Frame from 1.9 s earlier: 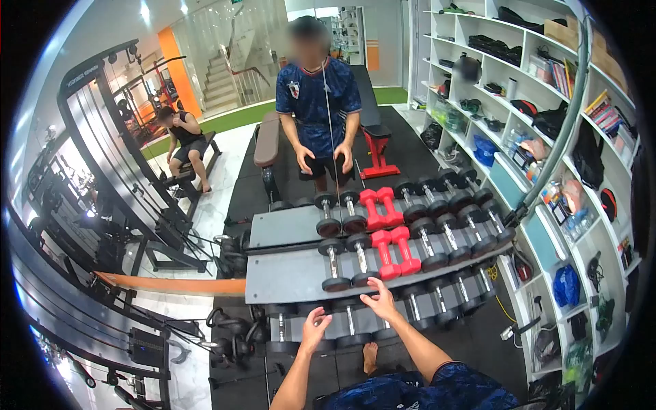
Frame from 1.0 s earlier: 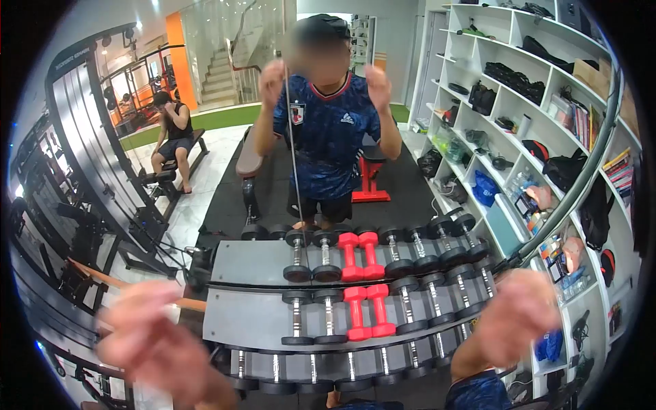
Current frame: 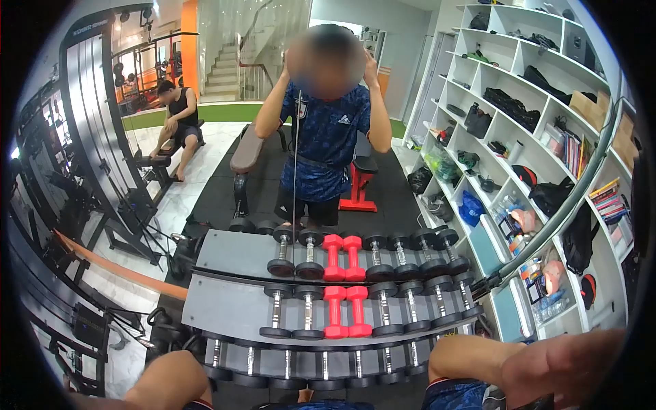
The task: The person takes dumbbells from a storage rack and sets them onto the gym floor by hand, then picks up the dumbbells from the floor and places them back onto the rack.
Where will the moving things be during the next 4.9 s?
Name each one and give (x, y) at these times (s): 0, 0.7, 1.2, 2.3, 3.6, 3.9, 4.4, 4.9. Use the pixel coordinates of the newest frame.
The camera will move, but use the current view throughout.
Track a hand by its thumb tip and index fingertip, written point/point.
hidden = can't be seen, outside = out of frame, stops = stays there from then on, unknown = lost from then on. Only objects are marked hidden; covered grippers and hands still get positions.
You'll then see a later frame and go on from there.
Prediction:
small black dumbbell with chrome handle: (277, 311) (277, 311) (277, 311) (276, 312) outside outside hidden hidden
small black dumbbell with chrome handle: (308, 313) (308, 313) (308, 313) (308, 313) outside outside outside hidden

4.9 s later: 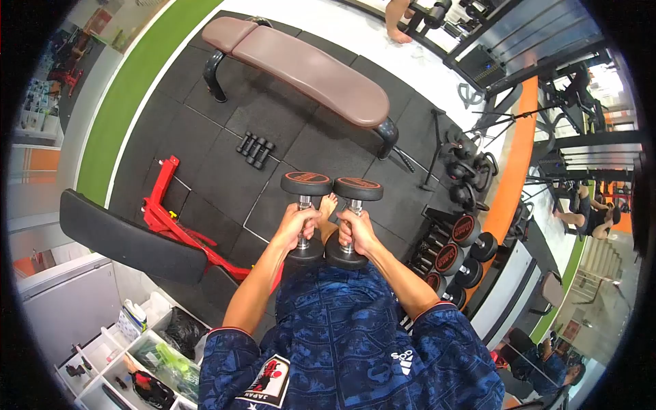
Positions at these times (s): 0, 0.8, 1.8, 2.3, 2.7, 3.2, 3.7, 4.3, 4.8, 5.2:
small black dumbbell with chrome handle: (304, 216) (253, 174) (276, 166) stops
small black dumbbell with chrome handle: (353, 222) (285, 180) (292, 173) stops
left hand: (319, 212)/(312, 214) (261, 167)/(257, 168) (279, 162)/(277, 164) (280, 161)/(278, 162) (280, 161)/(278, 163) (275, 162)/(271, 156) (260, 170)/(262, 165) (230, 177)/(231, 172) (248, 179)/(249, 176) (293, 207)/(294, 205)
right hand: (341, 212)/(349, 224) (277, 170)/(280, 174) (288, 166)/(289, 169) (288, 164)/(289, 167) (288, 164)/(288, 167) (285, 168)/(293, 170) (278, 178)/(280, 173) (349, 195)/(348, 189) (348, 273)/(351, 265) (354, 314)/(360, 310)

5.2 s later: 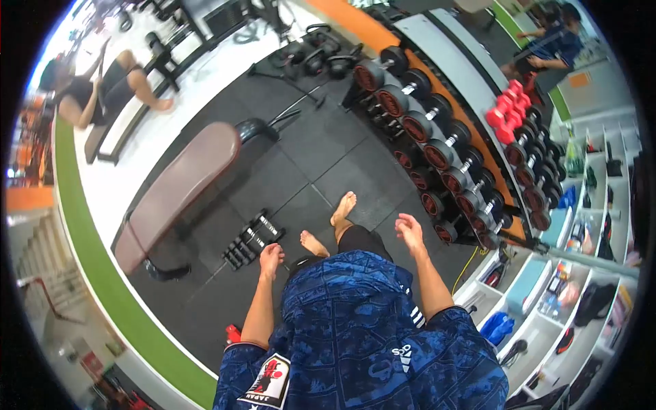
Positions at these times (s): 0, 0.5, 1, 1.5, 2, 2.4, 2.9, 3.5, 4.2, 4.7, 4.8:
red dumbbell: (499, 112) (499, 112) (499, 112) (499, 112) (499, 112) (499, 112) (500, 112) (489, 110) (420, 177) (393, 260) (393, 271)
red dumbbell: (508, 128) (508, 128) (508, 128) (508, 128) (508, 127) (501, 132) (501, 130) (500, 126) (498, 131) (487, 143) (482, 149)
left hand: (278, 247)/(279, 244) (380, 172)/(378, 174) (461, 150)/(457, 155) (473, 125)/(470, 130) (470, 108)/(465, 112) (490, 104)/(486, 101) (504, 115)/(502, 115) (492, 115)/(490, 113) (423, 177)/(421, 175) (396, 252)/(393, 251) (395, 262)/(393, 262)
right hand: (399, 224)/(400, 215) (460, 179)/(465, 172) (488, 166)/(490, 164) (501, 143)/(503, 141) (515, 122)/(518, 127) (510, 121)/(510, 129) (511, 121)/(510, 126) (509, 117)/(511, 124) (501, 124)/(505, 127) (488, 140)/(489, 137) (482, 147)/(483, 143)

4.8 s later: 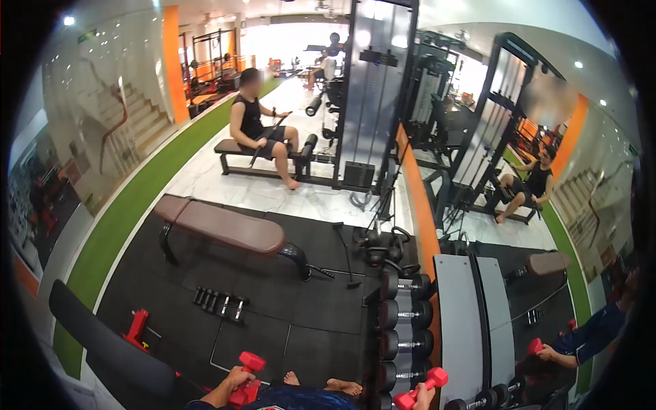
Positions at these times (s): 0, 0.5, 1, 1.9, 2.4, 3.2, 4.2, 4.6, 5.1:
red dumbbell: (244, 378) (218, 392) (205, 382) (179, 302) (239, 313) (255, 319) (252, 311) stops
red dumbbell: (422, 391) (378, 384) (346, 355) (278, 322) (262, 326) (270, 329) (265, 321) stops
left hand: (253, 378)/(252, 376) (224, 390)/(224, 388) (209, 377)/(209, 376) (183, 298)/(183, 296) (242, 305)/(241, 305) (258, 311)/(257, 312) (246, 310)/(242, 307) (219, 298)/(216, 296) (200, 324)/(201, 326)
right hand: (419, 385)/(424, 384) (364, 379)/(369, 374) (325, 344)/(328, 344) (257, 304)/(261, 304) (252, 308)/(253, 308) (262, 313)/(264, 313) (252, 314)/(258, 312) (284, 308)/(285, 305) (316, 364)/(314, 362)

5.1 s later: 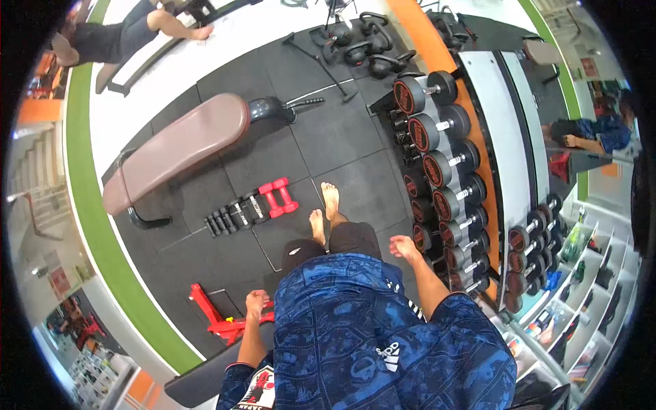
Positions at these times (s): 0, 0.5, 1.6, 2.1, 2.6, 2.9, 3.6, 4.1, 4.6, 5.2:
larger black dumbbell with orange lettering: (527, 231) (527, 231) (527, 231) (527, 231) (527, 231) (527, 229) (524, 227) (481, 211) (416, 263) (385, 324)
larger black dumbbell with orange lettering: (526, 255) (526, 255) (526, 255) (527, 251) (524, 250) (522, 250) (520, 249) (522, 250) (523, 251) (510, 247)
left hand: (263, 292)/(265, 291) (277, 249)/(278, 249) (485, 258)/(480, 256) (500, 231)/(496, 232) (528, 220)/(525, 218) (538, 231)/(531, 222) (531, 232)/(531, 229) (489, 218)/(491, 216) (430, 263)/(430, 265) (395, 321)/(395, 325)
right hand: (394, 244)/(389, 240) (398, 290)/(397, 285) (515, 287)/(518, 285) (531, 248)/(530, 253) (528, 241)/(527, 245) (526, 242)/(525, 245) (526, 243)/(523, 245) (526, 243)/(525, 244) (526, 242)/(527, 246) (508, 241)/(512, 245)

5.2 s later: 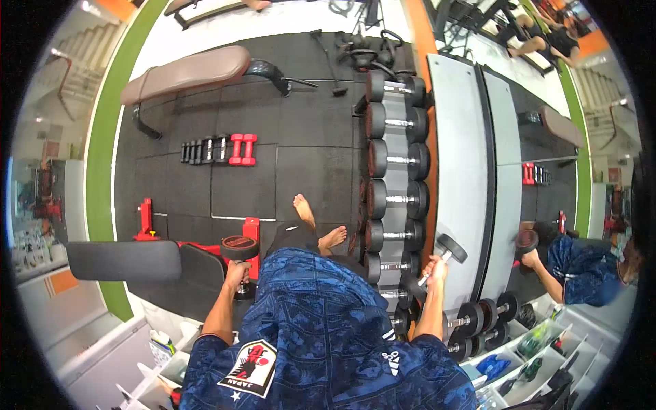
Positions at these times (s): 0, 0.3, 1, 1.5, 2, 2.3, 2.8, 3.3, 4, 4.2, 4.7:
larger black dumbbell with orange lettering: (242, 266) (226, 250) (205, 181) (215, 139) (233, 137) (249, 143) (261, 145) stops
larger black dumbbell with orange lettering: (435, 266) (377, 233) (234, 164) (245, 120) (256, 131) (271, 140) (279, 145) stops
left hand: (250, 265)/(246, 268) (233, 244)/(229, 250) (211, 173)/(205, 177) (222, 130)/(217, 134) (238, 131)/(234, 133) (255, 138)/(251, 139) (266, 141)/(264, 143) (268, 144)/(266, 145) (262, 143)/(256, 146) (258, 150)/(252, 150) (230, 135)/(231, 134)
right hand: (432, 256)/(436, 262) (367, 225)/(372, 230) (226, 161)/(232, 165) (239, 122)/(240, 122) (252, 130)/(253, 131) (266, 138)/(268, 139) (276, 142)/(277, 143) (279, 145)/(279, 147) (273, 148)/(282, 142) (269, 145)/(278, 137) (298, 140)/(307, 129)

